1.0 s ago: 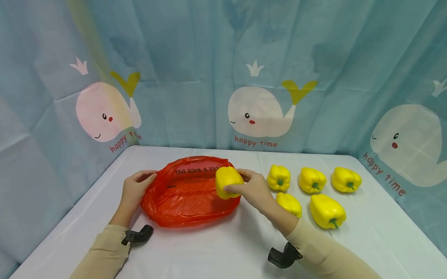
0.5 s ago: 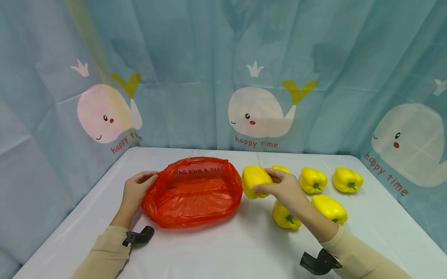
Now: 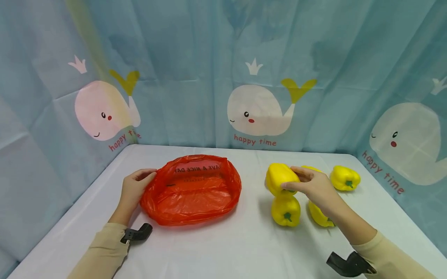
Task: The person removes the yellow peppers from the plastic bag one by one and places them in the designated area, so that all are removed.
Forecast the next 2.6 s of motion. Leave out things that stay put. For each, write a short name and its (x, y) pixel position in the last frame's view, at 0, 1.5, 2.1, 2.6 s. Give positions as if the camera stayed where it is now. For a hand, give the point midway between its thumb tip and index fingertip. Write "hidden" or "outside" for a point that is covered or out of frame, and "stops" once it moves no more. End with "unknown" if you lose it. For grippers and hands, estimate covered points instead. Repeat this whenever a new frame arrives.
yellow bell pepper: (281, 180) (348, 183) (362, 193) (365, 204)
right hand: (283, 176) (354, 180) (371, 190) (372, 199)

